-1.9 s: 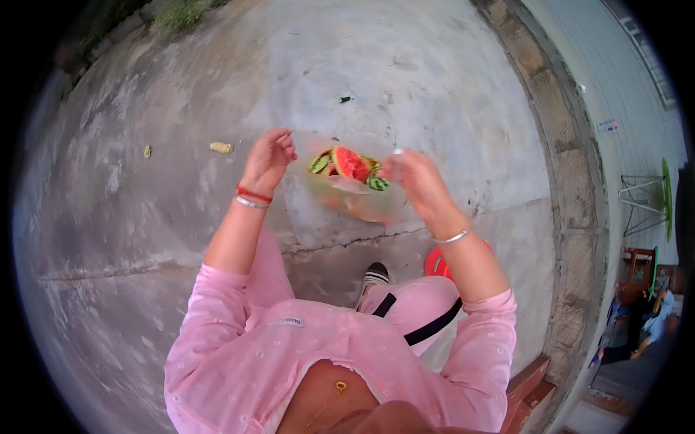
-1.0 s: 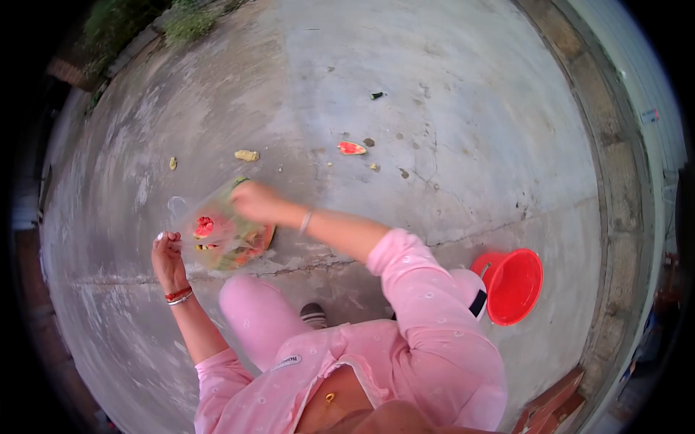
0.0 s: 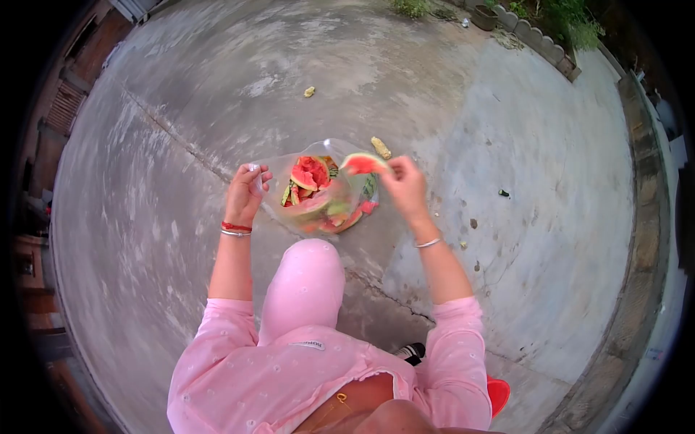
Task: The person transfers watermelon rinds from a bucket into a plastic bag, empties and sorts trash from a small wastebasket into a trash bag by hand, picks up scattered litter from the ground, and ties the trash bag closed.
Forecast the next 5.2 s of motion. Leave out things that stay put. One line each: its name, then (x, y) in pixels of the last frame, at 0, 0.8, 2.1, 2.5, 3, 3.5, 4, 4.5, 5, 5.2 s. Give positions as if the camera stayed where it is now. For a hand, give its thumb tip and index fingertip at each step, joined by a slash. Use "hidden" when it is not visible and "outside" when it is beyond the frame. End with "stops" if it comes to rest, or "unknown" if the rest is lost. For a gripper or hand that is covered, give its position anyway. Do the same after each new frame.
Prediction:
clear plastic bag of watermelon rinds: (323, 191) (327, 183) (330, 189) (331, 188) (333, 184) (326, 183) (328, 180) (346, 188) stops
small dark green scrap: (504, 194) (504, 194) (504, 194) (504, 194) (483, 179) hidden hidden hidden hidden hidden
left hand: (255, 167)/(256, 167) (250, 158)/(254, 156) (247, 162)/(258, 159) (258, 163)/(264, 156) (264, 158)/(266, 153) (242, 164)/(248, 158) (251, 160)/(230, 148) (332, 144)/(333, 112) (410, 344)/(422, 313) (412, 381)/(416, 340)
right hand: (384, 170)/(390, 169) (400, 161)/(401, 161) (425, 126)/(428, 117) (499, 197)/(502, 190) (480, 179)/(482, 177) (309, 177)/(309, 171) (380, 161)/(376, 152) (461, 132)/(459, 142) (536, 359)/(529, 357) outside

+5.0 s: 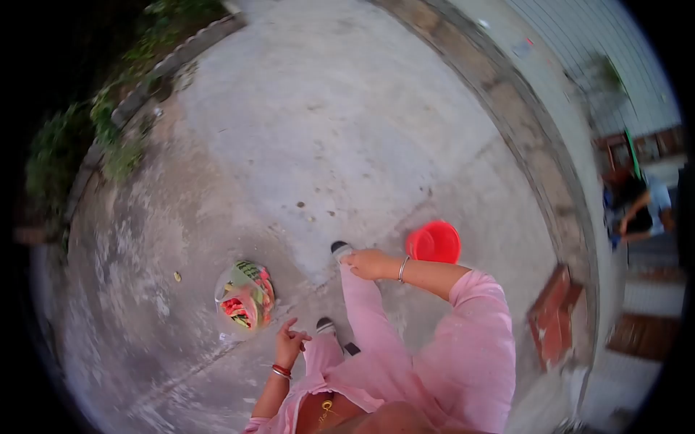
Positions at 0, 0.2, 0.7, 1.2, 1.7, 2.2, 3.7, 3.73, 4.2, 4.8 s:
left hand: (301, 331)/(296, 318) (290, 350)/(287, 339) (400, 377)/(396, 368) (534, 349)/(527, 344) (567, 325)/(564, 321) (612, 323)/(610, 320) (653, 280)/(651, 279) (654, 279)/(652, 278) (658, 254)/(656, 253) unknown
right hand: (354, 268)/(355, 266) (435, 326)/(435, 323) (456, 425)/(455, 426) (501, 423)/(500, 422) (542, 414)/(541, 414) (558, 394)/(556, 396) (631, 327)/(630, 328) (634, 324)/(633, 324) (654, 279)/(653, 279) (677, 221)/(678, 219)

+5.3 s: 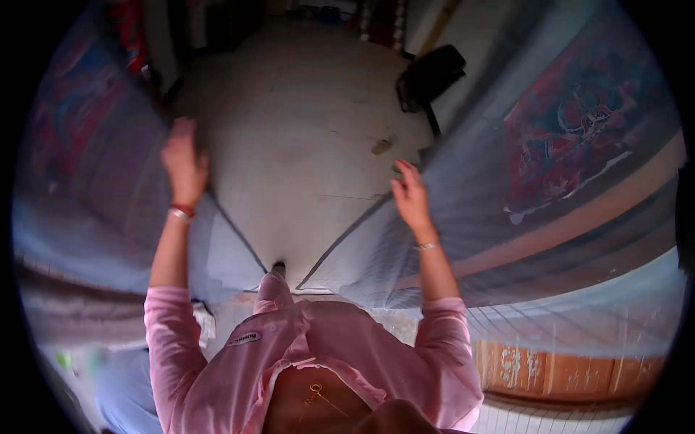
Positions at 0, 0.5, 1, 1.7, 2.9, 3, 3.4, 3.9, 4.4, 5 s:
gray mesh door curtain: (456, 206) (439, 313) stops
brown wooden door with red poster: (532, 184) (532, 184) (532, 184) (462, 207) (390, 234) stops
green wastebasket with yellow rim: hidden hidden hidden (462, 213) (434, 268) (435, 263) (452, 244) (486, 244) (503, 249) (517, 218)
bunch of crumpled paper and dark trash: hidden hidden hidden hidden (431, 270) (431, 268) (438, 249) (464, 243) (480, 253) (509, 227)
left hand: (199, 151)/(191, 122) (306, 63)/(305, 48) (406, 106)/(408, 107) (447, 116)/(445, 120) (441, 159)/(438, 161) (450, 161)/(446, 163) (480, 174)/(476, 176) (499, 223)/(495, 224) (504, 240)/(500, 241) (532, 212)/(534, 215)
right hand: (395, 183)/(398, 164) (442, 161)/(440, 160) (427, 172)/(429, 174) (431, 186)/(431, 190) (424, 258)/(423, 257) (424, 255)/(424, 253) (434, 234)/(431, 232) (457, 233)/(457, 229) (478, 239)/(478, 237) (500, 208)/(499, 206)

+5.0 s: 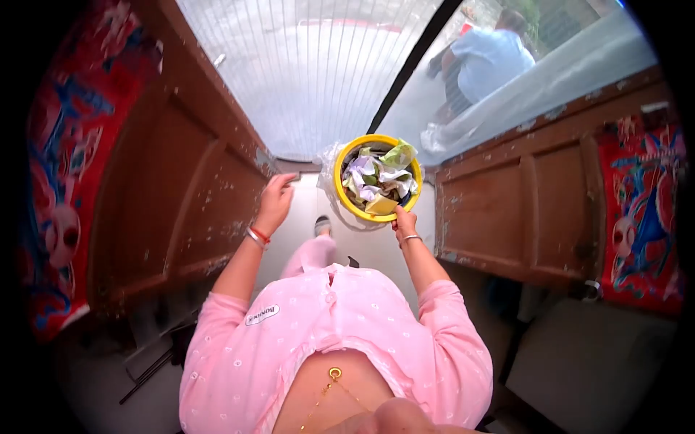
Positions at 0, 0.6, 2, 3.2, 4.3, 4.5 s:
gray mesh door curtain: (407, 71) (388, 64) (395, 411) hidden hidden hidden
green wastebasket with yellow rim: (377, 179) (402, 178) (418, 199) (426, 177) (405, 166) (394, 141)
bunch of crumpled paper and dark trash: (378, 175) (401, 173) (423, 199) (427, 175) (405, 168) (396, 144)
left hand: (293, 190)/(296, 179) (413, 138)/(438, 127) (387, 415)/outside (249, 154)/(244, 149) (322, 54)/(321, 57) (331, 31)/(330, 34)
right hand: (396, 207)/(397, 211) (426, 198)/(427, 202) (436, 220)/(436, 223) (429, 203)/(429, 206) (397, 182)/(397, 183) (389, 157)/(389, 158)

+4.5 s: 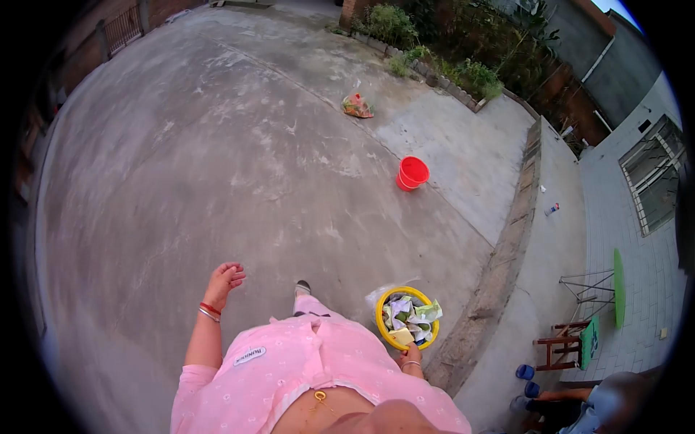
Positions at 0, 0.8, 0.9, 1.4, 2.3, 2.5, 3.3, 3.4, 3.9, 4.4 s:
clear plastic bag of watermelon rinds: (356, 105) (356, 105) (356, 105) (356, 105) (356, 105) (356, 105) (356, 105) (356, 105) (356, 105) (351, 137)
short yellow corn cob: hidden hidden (354, 105) (354, 105) (354, 105) (354, 105) (351, 118) (350, 118) (352, 122) hidden
green wastebasket with yellow rim: (407, 318) (388, 211) (386, 207) (361, 181) (361, 159) (361, 163) (359, 169) stops
bunch of crumpled paper and dark trash: (410, 316) (390, 199) (388, 195) (364, 166) (365, 145) (364, 149) (361, 158) stops
left hand: (235, 272)/(240, 270) (235, 157)/(237, 160) (256, 135)/(258, 136) (303, 108)/(304, 112) (314, 98)/(314, 101) (322, 102)/(322, 104) (349, 126)/(352, 123) (349, 128)/(352, 125) (349, 133)/(353, 130) (353, 139)/(354, 142)
right hand: (408, 344)/(409, 344) (388, 221)/(389, 224) (382, 215)/(383, 218) (357, 183)/(357, 186) (350, 158)/(350, 159) (351, 162)/(350, 163) (347, 171)/(346, 172) (348, 170)/(346, 172) (341, 167)/(341, 172) (343, 135)/(347, 136)

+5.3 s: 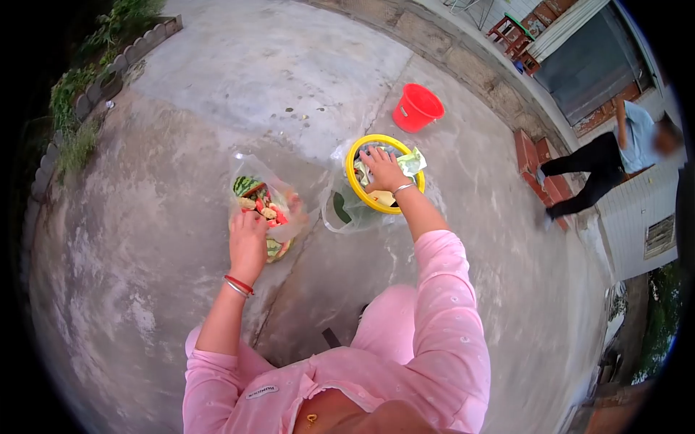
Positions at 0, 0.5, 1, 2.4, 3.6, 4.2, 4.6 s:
clear plastic bag of watermelon rinds: (265, 208) (265, 214) (265, 215) (266, 218) (258, 224) (250, 223) (257, 225)
bunch of crumpled paper and dark trash: (393, 169) (390, 169) (390, 171) (386, 153) (268, 230) (263, 233) (252, 230)
left hand: (263, 232)/(264, 228) (270, 243)/(273, 239) (272, 247)/(271, 243) (272, 247)/(270, 238) (268, 256)/(251, 234) (258, 261)/(243, 238) (257, 261)/(244, 237)
right hand: (371, 188)/(363, 153) (367, 178)/(369, 158) (374, 179)/(372, 160) (409, 146)/(410, 131) (269, 218)/(269, 209) (240, 221)/(245, 220) (256, 188)/(254, 181)

